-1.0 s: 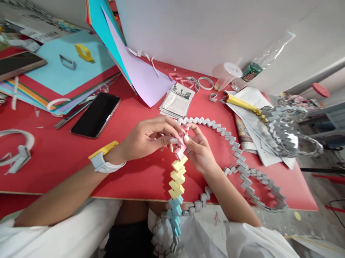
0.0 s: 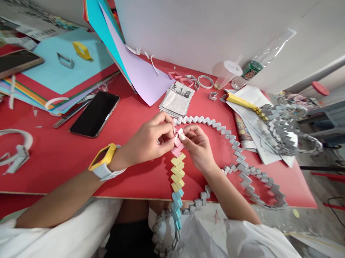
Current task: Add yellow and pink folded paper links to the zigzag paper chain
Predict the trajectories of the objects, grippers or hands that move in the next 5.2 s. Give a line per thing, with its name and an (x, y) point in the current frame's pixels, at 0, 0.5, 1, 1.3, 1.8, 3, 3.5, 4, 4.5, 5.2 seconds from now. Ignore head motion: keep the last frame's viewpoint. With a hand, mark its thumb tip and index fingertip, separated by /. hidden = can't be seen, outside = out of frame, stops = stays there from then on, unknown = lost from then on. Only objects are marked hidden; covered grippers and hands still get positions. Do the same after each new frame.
zigzag paper chain: (177, 176) (175, 178) (173, 174) (174, 171) (173, 168) (173, 170) (175, 172) (175, 171) (171, 170) (179, 180)
pink folded paper link: (178, 135) (178, 133) (178, 130) (183, 126) (184, 129) (178, 139) (177, 140) (179, 140) (182, 133) (181, 139)
left hand: (172, 137)/(169, 143) (175, 137)/(170, 138) (177, 132)/(175, 131) (177, 131)/(174, 130) (174, 132)/(178, 130) (167, 139)/(172, 140) (168, 140)/(162, 127) (170, 137)/(160, 127) (175, 137)/(176, 139) (176, 141)/(180, 136)
right hand: (180, 137)/(184, 134) (179, 137)/(183, 131) (179, 136)/(180, 125) (184, 133)/(190, 118) (185, 136)/(189, 123) (181, 143)/(181, 126) (181, 143)/(175, 134) (181, 145)/(177, 135) (181, 140)/(185, 124) (179, 145)/(180, 125)

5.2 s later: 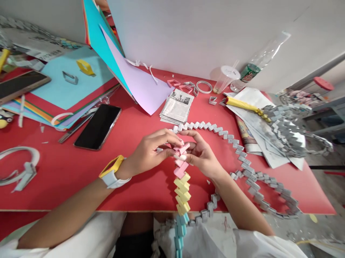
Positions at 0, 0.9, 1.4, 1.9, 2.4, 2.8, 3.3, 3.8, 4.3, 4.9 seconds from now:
zigzag paper chain: (182, 193) (182, 191) (194, 195) (194, 193) (189, 190) (163, 173) (154, 151) (154, 157) (145, 173) (137, 178)
pink folded paper link: (182, 149) (177, 150) (181, 154) (182, 153) (181, 148) (168, 130) hidden hidden hidden hidden
pink folded paper link: (186, 89) (186, 89) (186, 89) (186, 89) (186, 89) (186, 89) (180, 84) (194, 98) (160, 124) (177, 151)
left hand: (177, 152)/(181, 147) (178, 156)/(178, 148) (183, 161)/(179, 153) (182, 159)/(179, 152) (189, 156)/(184, 146) (174, 135)/(169, 142) (157, 116)/(158, 125) (158, 120)/(156, 109) (164, 127)/(162, 124) (170, 144)/(169, 144)
right hand: (181, 156)/(180, 134) (182, 145)/(185, 149) (183, 144)/(185, 150) (182, 144)/(185, 149) (184, 141)/(186, 144) (171, 121)/(174, 123) (180, 87)/(182, 85) (193, 95)/(192, 83) (170, 141)/(162, 120) (167, 148)/(169, 141)

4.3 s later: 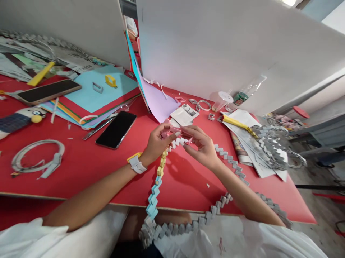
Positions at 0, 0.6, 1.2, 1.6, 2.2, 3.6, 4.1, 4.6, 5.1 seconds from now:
zigzag paper chain: (161, 168) (152, 172) (159, 173) (160, 174) (164, 169) (170, 179) (182, 178) (183, 175) (183, 178)
pink folded paper link: (177, 130) (187, 152) (188, 145) (192, 145) (189, 139) (196, 149) (198, 150) stops
left hand: (179, 132)/(176, 130) (181, 147)/(179, 147) (185, 142)/(184, 144) (189, 150)/(186, 147) (182, 138)/(182, 133) (188, 145)/(187, 139) (188, 150)/(189, 138) (190, 153)/(188, 145) (189, 156)/(189, 146)
right hand: (183, 143)/(179, 127) (181, 148)/(181, 144) (190, 143)/(194, 147) (195, 141)/(199, 147) (195, 140)/(193, 136) (193, 145)/(194, 147) (196, 145)/(197, 147) (193, 145)/(194, 146) (192, 147)/(200, 142)

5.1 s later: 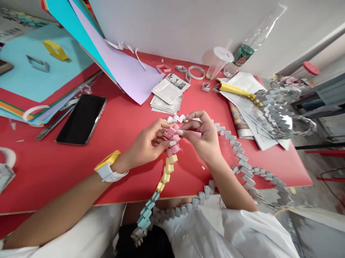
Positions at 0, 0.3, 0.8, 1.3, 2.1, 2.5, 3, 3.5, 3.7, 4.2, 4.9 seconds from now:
zigzag paper chain: (168, 172) (168, 168) (170, 168) (167, 171) (161, 177) (159, 177) (160, 175) (156, 177) (154, 177) (154, 177) (163, 174)
pink folded paper link: (188, 133) (176, 128) (173, 130) (176, 134) (177, 130) (175, 130) (174, 131) (170, 133) (168, 133) (169, 133) (171, 130)
left hand: (174, 143)/(174, 130) (174, 138)/(171, 120) (175, 142)/(175, 120) (175, 136)/(172, 117) (173, 139)/(176, 120) (173, 137)/(174, 124) (175, 136)/(173, 125) (171, 134)/(168, 129) (169, 135)/(170, 128) (170, 135)/(168, 130) (172, 132)/(171, 124)
right hand: (177, 131)/(187, 123) (177, 128)/(177, 126) (178, 129)/(178, 131) (179, 136)/(181, 114) (181, 134)/(182, 135) (180, 129)/(185, 135) (181, 131)/(185, 135) (176, 133)/(179, 136) (175, 135)/(178, 138) (176, 135)/(179, 141) (179, 133)/(176, 135)

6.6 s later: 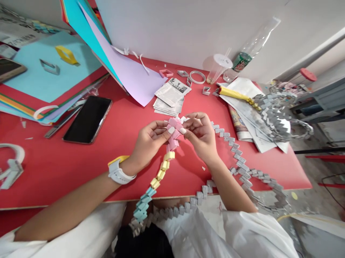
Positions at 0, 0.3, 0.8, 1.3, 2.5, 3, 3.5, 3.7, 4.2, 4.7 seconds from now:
zigzag paper chain: (162, 171) (153, 172) (155, 172) (154, 172) (160, 171) (157, 180) (151, 180) (144, 188) (140, 186) (157, 184)
pink folded paper link: (175, 125) (177, 131) (176, 131) (176, 130) (176, 131) (173, 139) (173, 141) (176, 152) (162, 143) (173, 145)
left hand: (176, 129)/(171, 127) (176, 134)/(170, 133) (176, 134)/(171, 131) (177, 135)/(173, 134) (169, 133)/(171, 126) (173, 133)/(172, 135) (171, 131)/(170, 132) (175, 135)/(173, 137) (150, 124)/(160, 139) (174, 136)/(174, 137)
right hand: (180, 128)/(187, 119) (182, 136)/(176, 120) (183, 132)/(177, 125) (185, 134)/(175, 127) (180, 132)/(180, 130) (176, 130)/(175, 141) (174, 136)/(169, 140) (174, 137)/(169, 137) (175, 139)/(164, 134) (175, 130)/(173, 141)

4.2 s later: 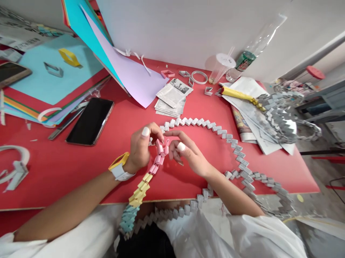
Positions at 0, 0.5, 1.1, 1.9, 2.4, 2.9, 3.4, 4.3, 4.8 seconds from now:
zigzag paper chain: (141, 190) (158, 188) (156, 185) (165, 178) (193, 164) (188, 165) (190, 177) (180, 177) (185, 180)
pink folded paper link: (163, 145) (174, 148) (174, 145) (176, 130) hidden hidden hidden hidden hidden
pink folded paper link: (168, 74) (168, 74) (168, 74) (168, 74) (170, 72) (174, 85) (176, 132) (173, 140) (171, 143)
left hand: (151, 127)/(162, 142) (175, 138)/(176, 140) (174, 139)/(174, 125) (176, 121)/(173, 114) (171, 76)/(174, 67) (180, 81)/(177, 80) (182, 128)/(180, 119) (178, 131)/(179, 124) (177, 135)/(180, 128)
right hand: (176, 142)/(165, 137) (176, 132)/(174, 144) (179, 138)/(172, 131) (177, 132)/(170, 136) (199, 116)/(193, 125) (204, 116)/(190, 121) (197, 119)/(187, 121) (189, 124)/(182, 124) (183, 127)/(176, 123)

